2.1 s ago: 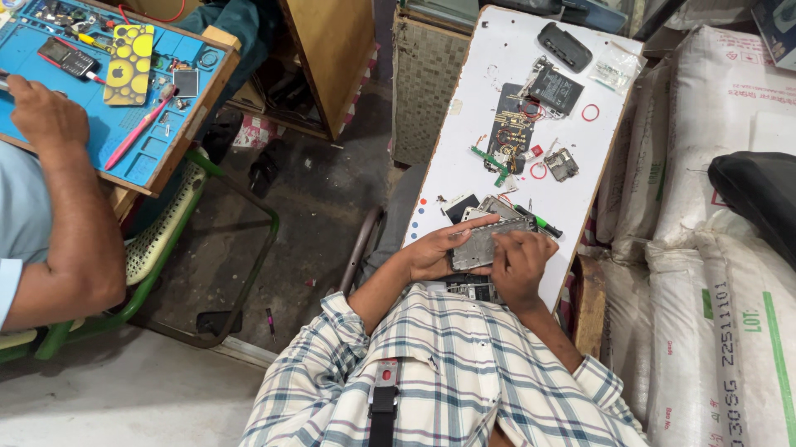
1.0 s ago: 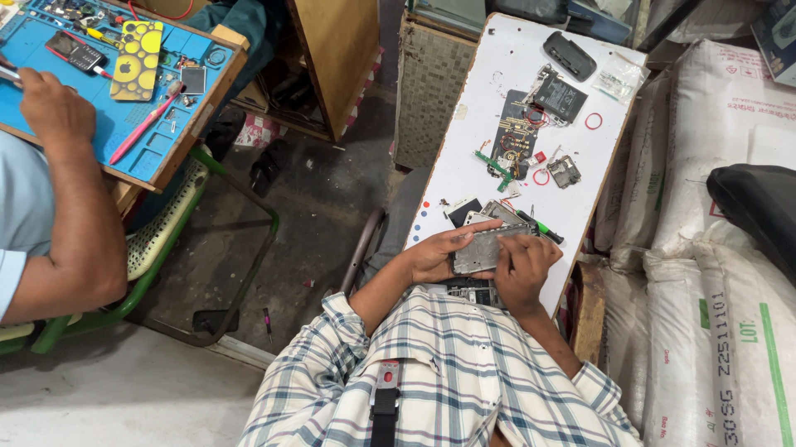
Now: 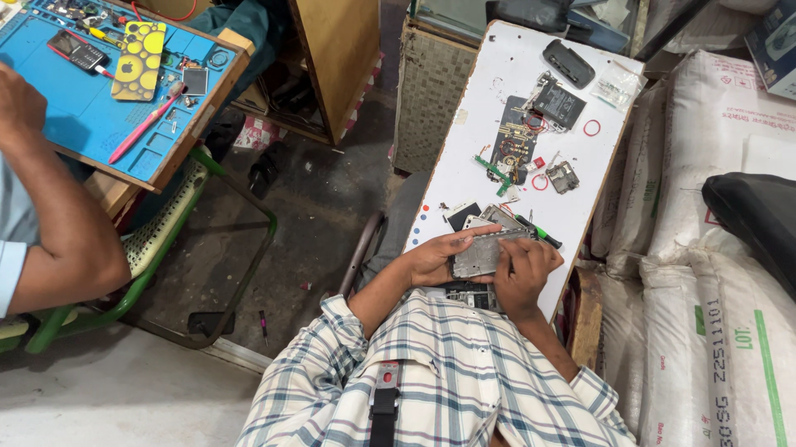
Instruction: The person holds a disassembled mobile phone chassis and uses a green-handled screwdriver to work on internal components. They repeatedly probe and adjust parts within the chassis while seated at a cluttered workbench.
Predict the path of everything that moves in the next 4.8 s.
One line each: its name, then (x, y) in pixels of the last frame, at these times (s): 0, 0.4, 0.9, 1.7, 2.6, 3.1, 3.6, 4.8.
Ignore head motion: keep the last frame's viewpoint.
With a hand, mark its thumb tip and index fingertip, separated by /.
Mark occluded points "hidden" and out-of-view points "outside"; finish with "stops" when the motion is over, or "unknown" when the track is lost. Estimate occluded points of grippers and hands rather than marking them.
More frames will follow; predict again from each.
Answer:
left hand: (471, 235)/(500, 229) (472, 235)/(501, 230) (473, 238)/(500, 231) (472, 240)/(500, 231) (468, 239)/(498, 228) (468, 240)/(498, 227) (467, 242)/(499, 232) outside/(522, 431)
right hand: (501, 250)/(500, 243) (504, 249)/(503, 243) (504, 249)/(505, 242) (504, 251)/(502, 244) (507, 250)/(502, 243) (506, 249)/(504, 242) (515, 250)/(512, 245) (528, 249)/(528, 251)

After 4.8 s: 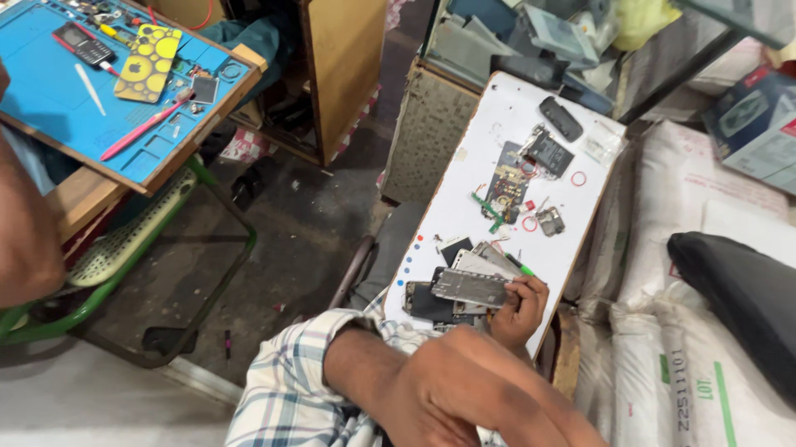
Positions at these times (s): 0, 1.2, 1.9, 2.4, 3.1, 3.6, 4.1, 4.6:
left hand: outside outside outside outside/(521, 434) outside outside/(512, 443) (502, 403)/(503, 428) (476, 259)/(468, 252)

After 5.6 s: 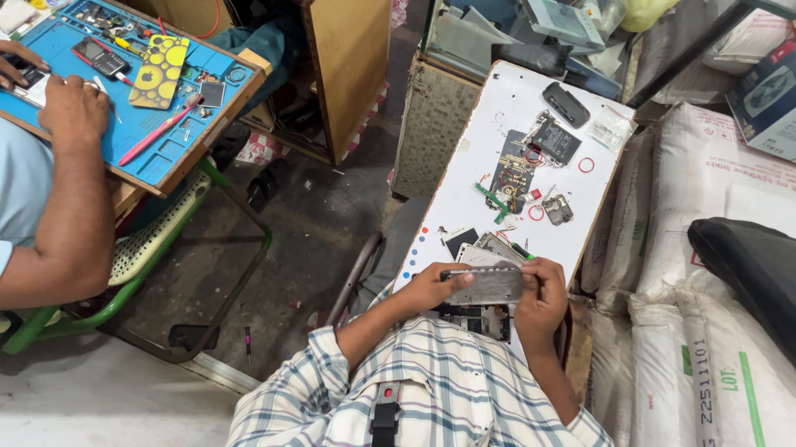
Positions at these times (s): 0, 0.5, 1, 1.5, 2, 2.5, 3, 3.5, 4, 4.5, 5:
grey metal phone chassis plate: (485, 286) (480, 258) stops
left hand: (474, 278)/(478, 278) (455, 253)/(474, 255) (458, 254)/(476, 250) stops
right hand: (526, 270)/(524, 270) (500, 270)/(498, 264) (491, 267)/(492, 261) stops

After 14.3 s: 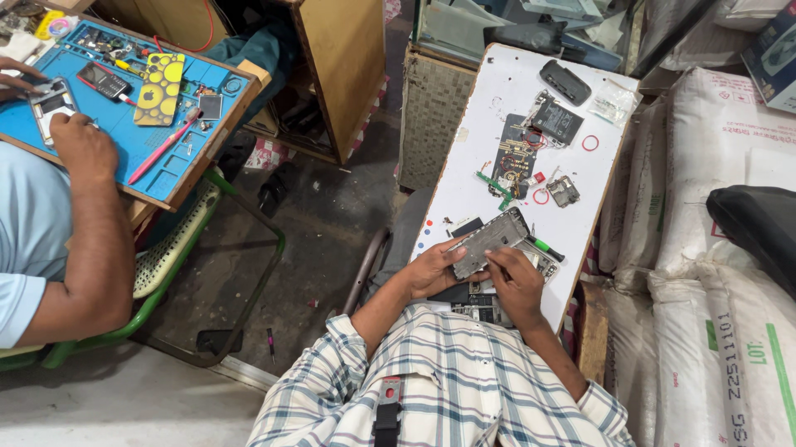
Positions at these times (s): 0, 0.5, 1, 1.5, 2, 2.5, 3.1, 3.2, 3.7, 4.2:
left hand: (463, 246)/(484, 239) (463, 245)/(482, 233) (462, 249)/(481, 236) (464, 248)/(483, 237) (464, 249)/(483, 237) (463, 251)/(483, 239) (470, 261)/(484, 245) stops

